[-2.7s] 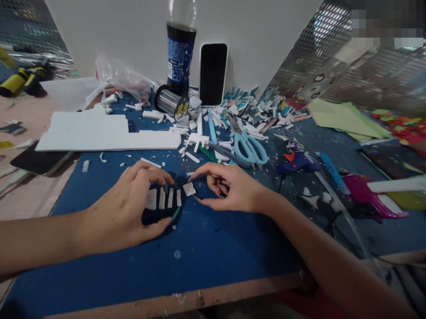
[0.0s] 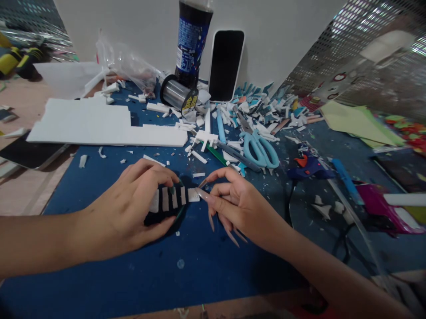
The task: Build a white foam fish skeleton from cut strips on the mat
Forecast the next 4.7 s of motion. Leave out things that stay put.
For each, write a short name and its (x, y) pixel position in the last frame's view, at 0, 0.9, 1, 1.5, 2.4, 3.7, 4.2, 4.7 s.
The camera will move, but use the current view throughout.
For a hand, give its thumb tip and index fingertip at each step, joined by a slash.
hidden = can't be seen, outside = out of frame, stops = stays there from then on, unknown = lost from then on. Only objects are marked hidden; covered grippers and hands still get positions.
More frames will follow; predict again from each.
left hand: (169, 208)/(174, 190) (171, 211)/(179, 193) (171, 209)/(179, 192) (171, 210)/(180, 193) (169, 209)/(188, 197) (169, 210)/(188, 199) (172, 208)/(179, 186) (169, 206)/(178, 187)
right hand: (201, 193)/(206, 187) (203, 192)/(203, 184) (204, 191)/(204, 185) (207, 192)/(204, 177) (207, 192)/(204, 174) (207, 194)/(203, 176) (214, 195)/(216, 173) (204, 211)/(200, 184)

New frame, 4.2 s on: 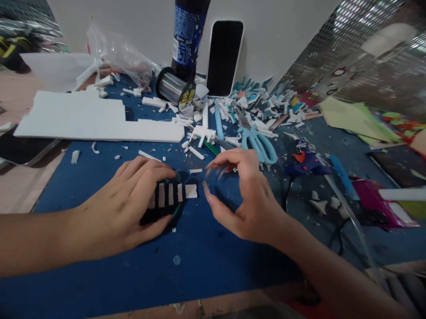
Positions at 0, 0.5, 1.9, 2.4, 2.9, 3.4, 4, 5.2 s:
left hand: (167, 204)/(175, 182) (164, 202)/(174, 183) (169, 209)/(173, 182) (167, 214)/(173, 185) (183, 200)/(188, 197) (229, 228)/(215, 221) (240, 222)/(224, 208) (183, 108)/(169, 129)
right hand: (211, 191)/(212, 168) (200, 207)/(196, 180) (201, 210)/(192, 176) (200, 210)/(192, 172) (201, 210)/(192, 169) (219, 222)/(203, 159) (228, 211)/(203, 150) (244, 178)/(244, 159)

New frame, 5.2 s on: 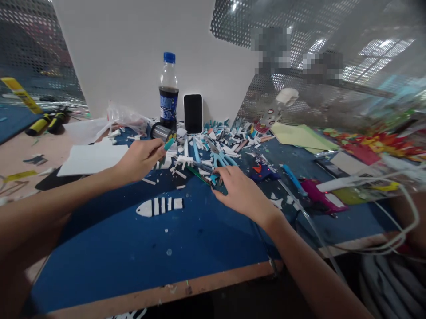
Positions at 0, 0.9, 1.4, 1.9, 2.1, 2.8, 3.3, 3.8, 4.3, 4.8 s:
left hand: (166, 147)/(159, 159) (167, 151)/(159, 162) (167, 155)/(156, 163) (172, 161)/(161, 169) (182, 170)/(177, 173) (211, 180)/(223, 158) (209, 171)/(218, 163) (215, 186)/(222, 154) (208, 176)/(211, 165) (202, 181)/(204, 173)
right hand: (214, 187)/(214, 174) (217, 185)/(223, 181) (217, 185)/(220, 186) (224, 190)/(216, 179) (224, 183)/(225, 179) (215, 165)/(209, 171) (230, 168)/(219, 175) (212, 171)/(205, 172) (209, 174)/(212, 161) (203, 178)/(194, 167)

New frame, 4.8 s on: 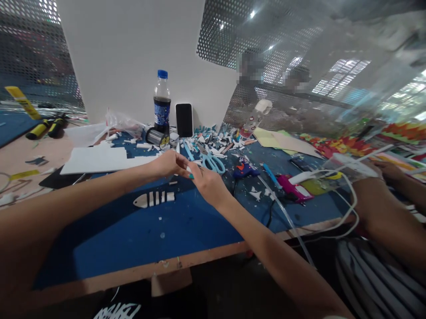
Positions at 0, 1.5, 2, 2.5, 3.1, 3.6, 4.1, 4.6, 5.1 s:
white foam tail fin: hidden (182, 154) (156, 160) (158, 165) stops
blue hot glue gun: (244, 169) (253, 160) (216, 145) (192, 148) (187, 151) stops
left hand: (191, 176)/(194, 169) (185, 160)/(184, 151) (159, 164)/(157, 157) (161, 169)/(160, 163) stops
right hand: (193, 173)/(185, 164) (243, 160)/(264, 154) (209, 153)/(224, 137) (192, 163)/(200, 146) (189, 164)/(191, 149) (191, 163)/(192, 149) (192, 163)/(193, 149) (193, 162)/(192, 150) (194, 163)/(191, 154)

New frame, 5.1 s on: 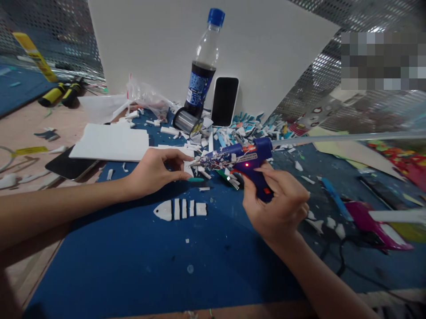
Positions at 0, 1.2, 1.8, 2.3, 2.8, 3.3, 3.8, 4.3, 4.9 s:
white foam fish skeleton: (177, 209) (177, 209) (177, 209) (177, 209) (177, 209) (177, 209) (175, 208) (168, 205) (152, 206)
small square white foam piece: (201, 209) (201, 209) (201, 209) (201, 209) (201, 209) (201, 209) (200, 208) (192, 209) (179, 208)
white foam tail fin: (188, 167) (187, 163) (186, 164) (189, 169) (227, 204) (226, 206) (222, 204) (218, 204) (203, 207)
blue hot glue gun: (247, 159) (327, 152) (317, 175) (299, 194) (303, 191) stops
left hand: (192, 176)/(191, 163) (193, 170)/(183, 163) (190, 173)/(184, 162) (190, 177)/(189, 164) (236, 218)/(234, 189) (233, 224)/(230, 183) (177, 226)/(174, 177) (167, 217)/(166, 184) (146, 222)/(151, 191)
right hand: (245, 174)/(257, 167) (293, 159)/(324, 151) (303, 180)/(322, 181) (298, 174)/(304, 181) (238, 176)/(233, 209) (234, 181)/(231, 208) (225, 189)/(231, 209) (221, 188)/(228, 207) (205, 190)/(216, 208)

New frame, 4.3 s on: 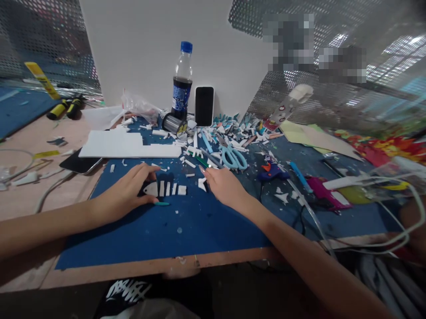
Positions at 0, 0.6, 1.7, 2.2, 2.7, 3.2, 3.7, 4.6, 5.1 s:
white foam fish skeleton: (162, 189) (149, 189) (144, 187) (149, 189) (150, 190) (149, 189) (151, 192) stops
small square white foam piece: (182, 191) (170, 189) (164, 189) (164, 191) stops
white foam tail fin: (202, 184) (190, 187) (184, 190) (182, 186) (182, 184) (177, 183) (161, 168) (162, 178) (162, 177)
left hand: (161, 194)/(159, 172) (145, 197)/(147, 177) (167, 233)/(169, 214) (155, 199)/(157, 180) (154, 201)/(158, 183) (156, 201)/(157, 180) (169, 180)/(161, 149) (167, 187)/(165, 169) (165, 184)/(168, 162)
right hand: (203, 172)/(210, 185) (190, 174)/(200, 186) (185, 179)/(191, 185) (194, 160)/(198, 174) (189, 189)/(190, 188) (191, 181)/(195, 185) (189, 157)/(187, 165) (190, 167)/(188, 178) (189, 167)/(189, 175)

